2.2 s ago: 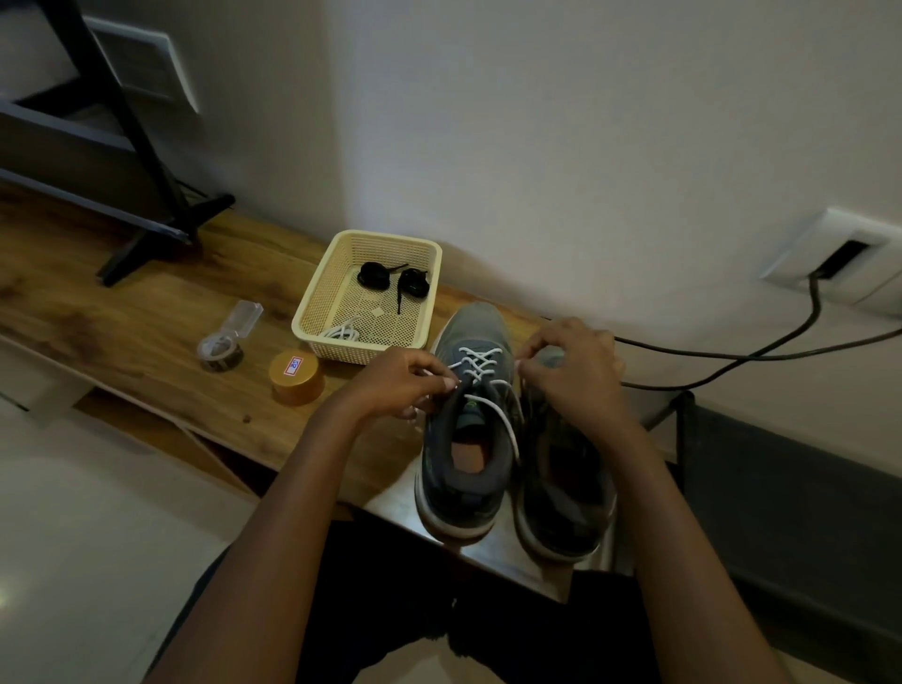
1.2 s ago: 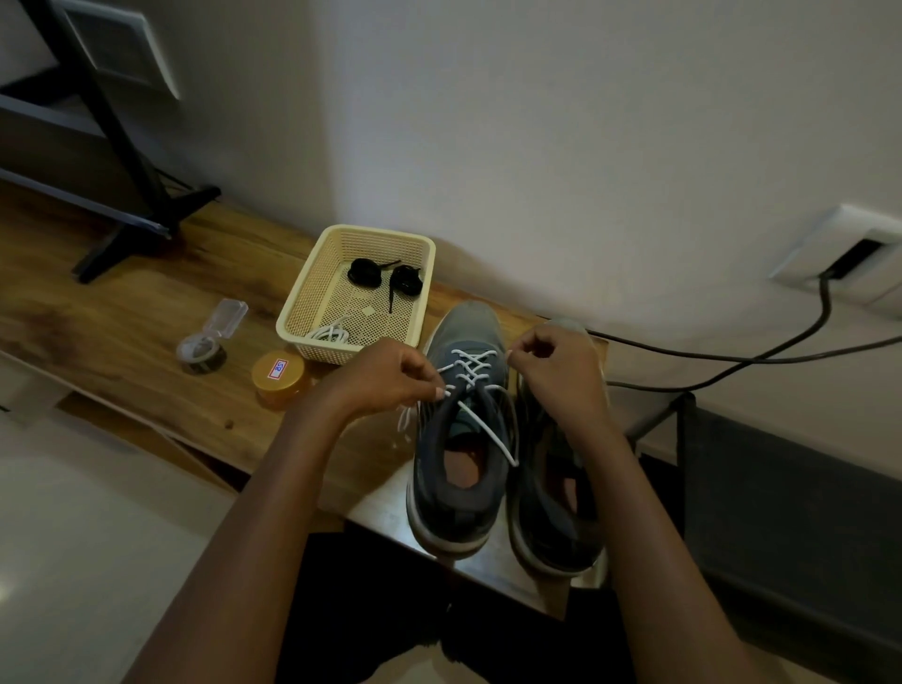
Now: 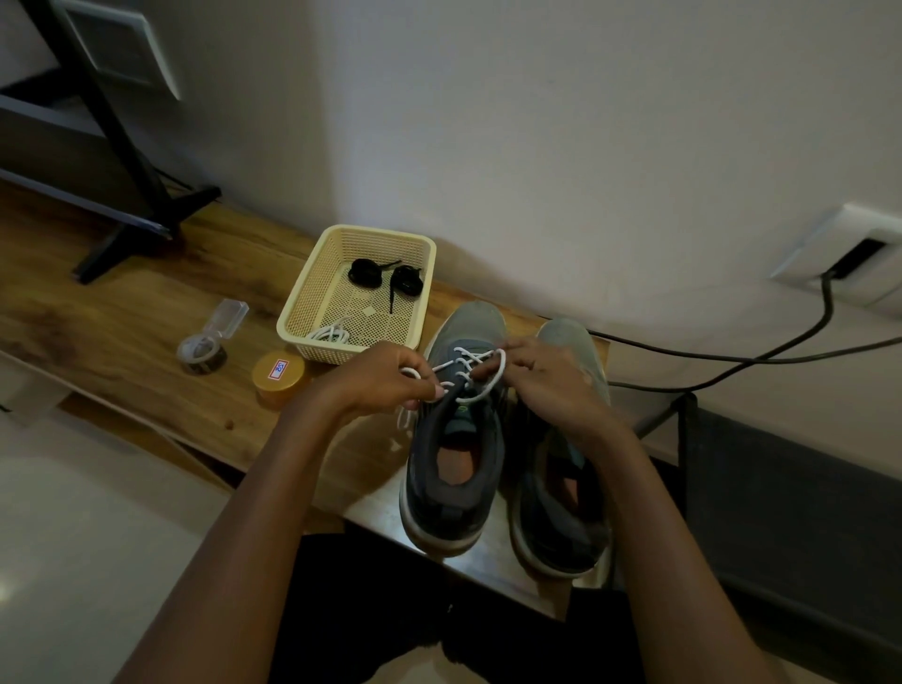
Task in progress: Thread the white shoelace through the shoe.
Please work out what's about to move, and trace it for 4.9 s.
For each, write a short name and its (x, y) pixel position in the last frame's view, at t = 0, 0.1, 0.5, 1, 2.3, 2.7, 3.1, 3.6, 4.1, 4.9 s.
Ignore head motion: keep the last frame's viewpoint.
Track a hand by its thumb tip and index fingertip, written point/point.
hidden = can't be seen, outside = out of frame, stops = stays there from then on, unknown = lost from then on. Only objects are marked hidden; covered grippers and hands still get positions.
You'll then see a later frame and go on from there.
left hand: (442, 386)/(442, 393) (442, 375)/(442, 389) (425, 320)/(432, 330) (443, 370)/(444, 384) (419, 380)/(425, 398) (436, 381)/(429, 399) (465, 267)/(479, 300) (449, 204)/(467, 180) (381, 186)/(374, 166) (465, 415)/(472, 408)
right hand: (487, 363)/(466, 371) (485, 366)/(456, 372) (482, 375)/(462, 377) (458, 392)/(466, 389) (463, 380)/(497, 393) (513, 337)/(518, 354) (456, 315)/(457, 302) (462, 335)/(456, 339) (485, 348)/(491, 348) (507, 385)/(506, 389)

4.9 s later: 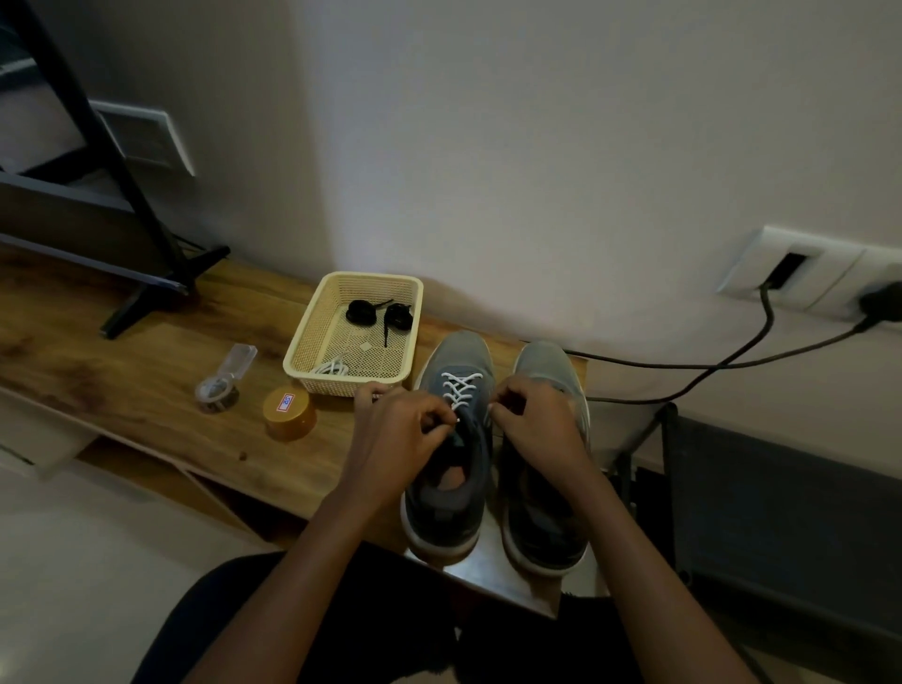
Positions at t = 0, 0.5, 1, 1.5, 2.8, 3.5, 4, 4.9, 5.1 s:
left hand: (452, 430)/(457, 424) (445, 398)/(451, 397) (456, 421)/(455, 397) (459, 416)/(459, 407) (461, 411)/(460, 402) (462, 414)/(464, 401) (467, 419)/(464, 394) (457, 409)/(443, 362) (460, 410)/(450, 373)
right hand: (488, 401)/(486, 405) (463, 407)/(477, 408) (478, 407)/(486, 429) (478, 404)/(481, 421) (474, 410)/(480, 422) (479, 401)/(478, 406) (511, 377)/(509, 389) (573, 363)/(565, 363) (624, 364)/(615, 357)

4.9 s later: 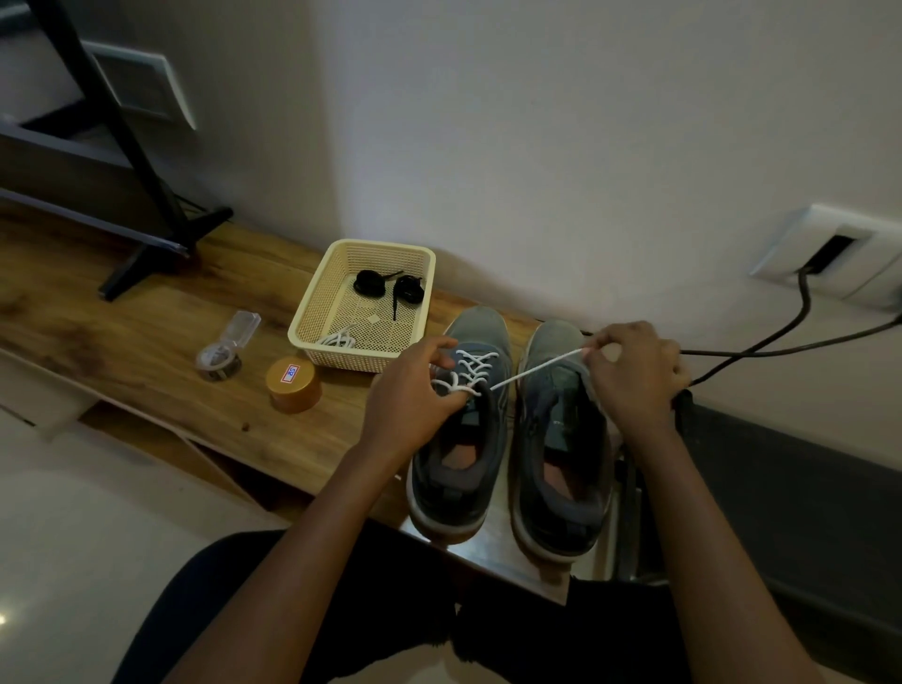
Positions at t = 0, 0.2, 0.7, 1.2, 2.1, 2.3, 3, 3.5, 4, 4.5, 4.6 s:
white shoelace: (483, 377) (486, 376) (475, 374) (469, 363) (472, 372) stops
left hand: (470, 388)/(457, 338) (473, 390)/(464, 350) (460, 389)/(445, 386) (474, 384)/(471, 374) (455, 363)/(457, 371) (451, 360)/(461, 362) (453, 374)/(471, 364) (459, 376)/(470, 365) (466, 372)/(468, 372) (456, 367)/(459, 372) (457, 363)/(461, 362)
right hand: (594, 345)/(586, 345) (649, 348)/(640, 340) (500, 380)/(503, 378) (480, 363)/(477, 359) (498, 365)/(487, 371) (502, 350)/(491, 349) (490, 368)/(482, 376) (497, 369)/(491, 374) (490, 363)/(480, 366) (511, 364)/(501, 372) (506, 359)/(500, 369)

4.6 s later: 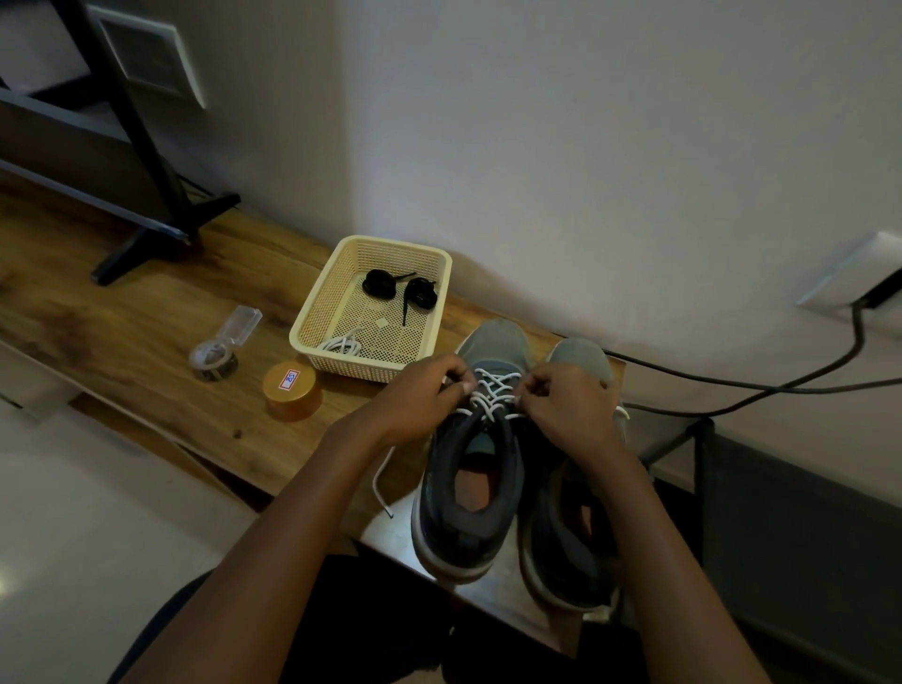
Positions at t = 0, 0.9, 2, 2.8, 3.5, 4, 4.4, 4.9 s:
left hand: (471, 381)/(476, 381) (454, 400)/(451, 331) (505, 303)/(500, 319) (486, 376)/(534, 340) (480, 448)/(484, 431) (449, 420)/(452, 419) (464, 436)/(450, 425) (344, 337)/(341, 312)
right hand: (524, 380)/(517, 390) (507, 441)/(525, 432) (535, 351)/(535, 349) (517, 391)/(513, 394) (492, 437)/(486, 435) (537, 421)/(504, 421) (510, 416)/(507, 410) (525, 391)/(517, 381)

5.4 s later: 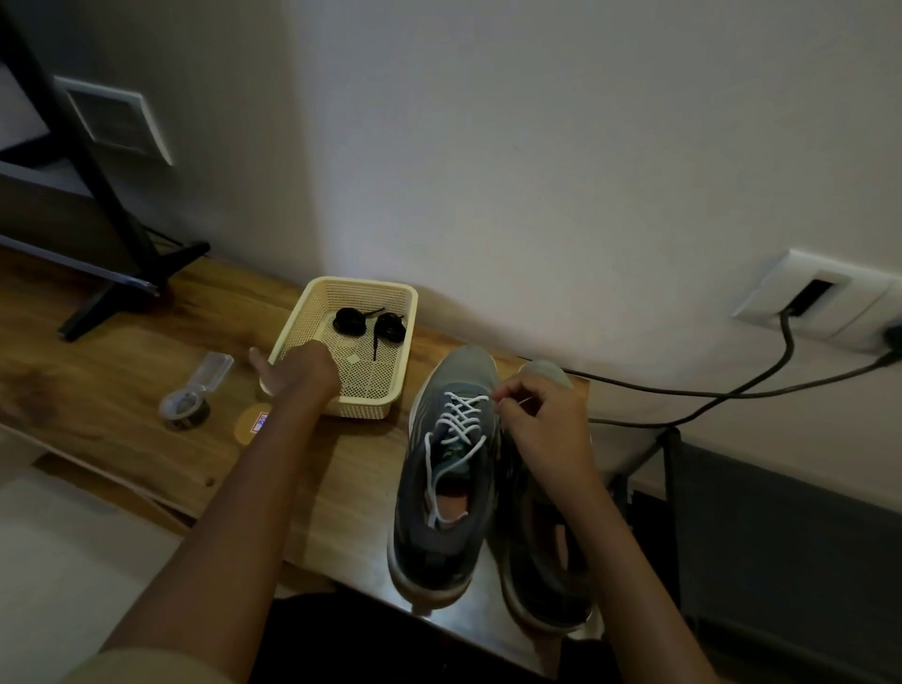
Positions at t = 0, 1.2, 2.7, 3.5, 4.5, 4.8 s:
white shoelace: (266, 386) (589, 425) (562, 363) (585, 413) (610, 370) (615, 420)
left hand: (324, 372)/(327, 377) (561, 367)/(576, 387) (451, 346)/(471, 343) (567, 347)/(595, 335) (460, 340)/(479, 346) (556, 382)/(573, 375)
right hand: (502, 398)/(488, 397) (583, 423)/(582, 420) (648, 390)/(657, 388) (609, 391)/(601, 370) (720, 405)/(715, 395) (650, 390)/(629, 364)

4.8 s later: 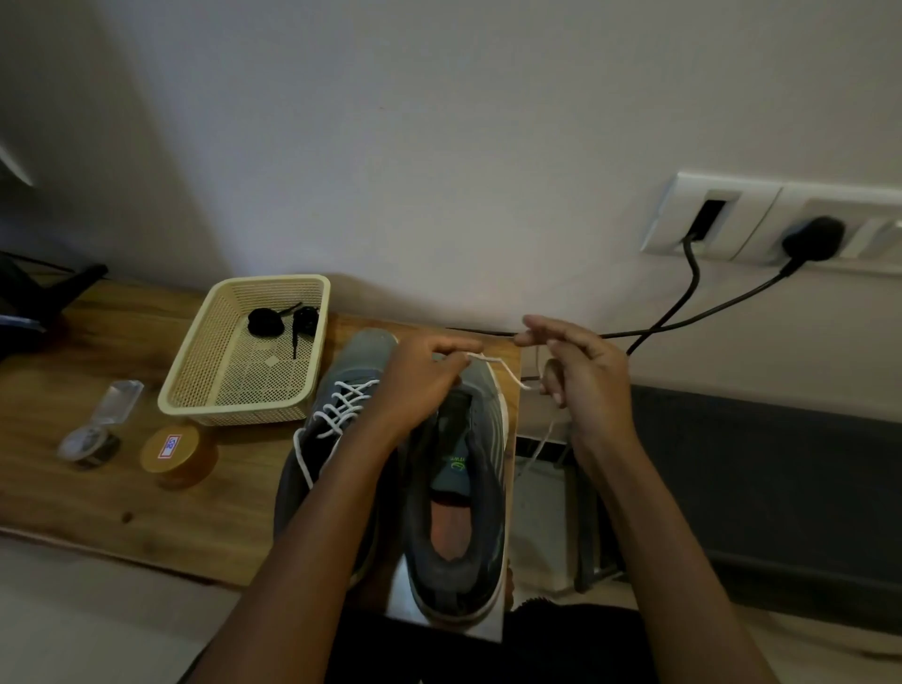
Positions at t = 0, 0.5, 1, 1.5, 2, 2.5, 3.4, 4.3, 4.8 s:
gray sneaker: (455, 479) (455, 479) (455, 479) (457, 474) (460, 471) (456, 471) (447, 475) (437, 476) (447, 473)
white shoelace: (516, 378) (488, 383) (480, 377) (492, 397) (486, 400) (481, 402) (497, 430) (502, 435) (497, 408)
left hand: (464, 350)/(482, 339) (486, 358)/(481, 335) (472, 347)/(478, 322) (467, 411)/(473, 402) (468, 411)/(473, 400) (474, 415)/(475, 396) (464, 399)/(459, 410) (465, 408)/(467, 404) (458, 390)/(451, 387)
right hand: (554, 341)/(528, 318) (480, 368)/(475, 359) (476, 371)/(474, 367) (496, 389)/(495, 396) (478, 388)/(479, 395) (483, 395)/(479, 397) (487, 406)/(475, 396) (482, 404)/(482, 406) (475, 382)/(480, 391)

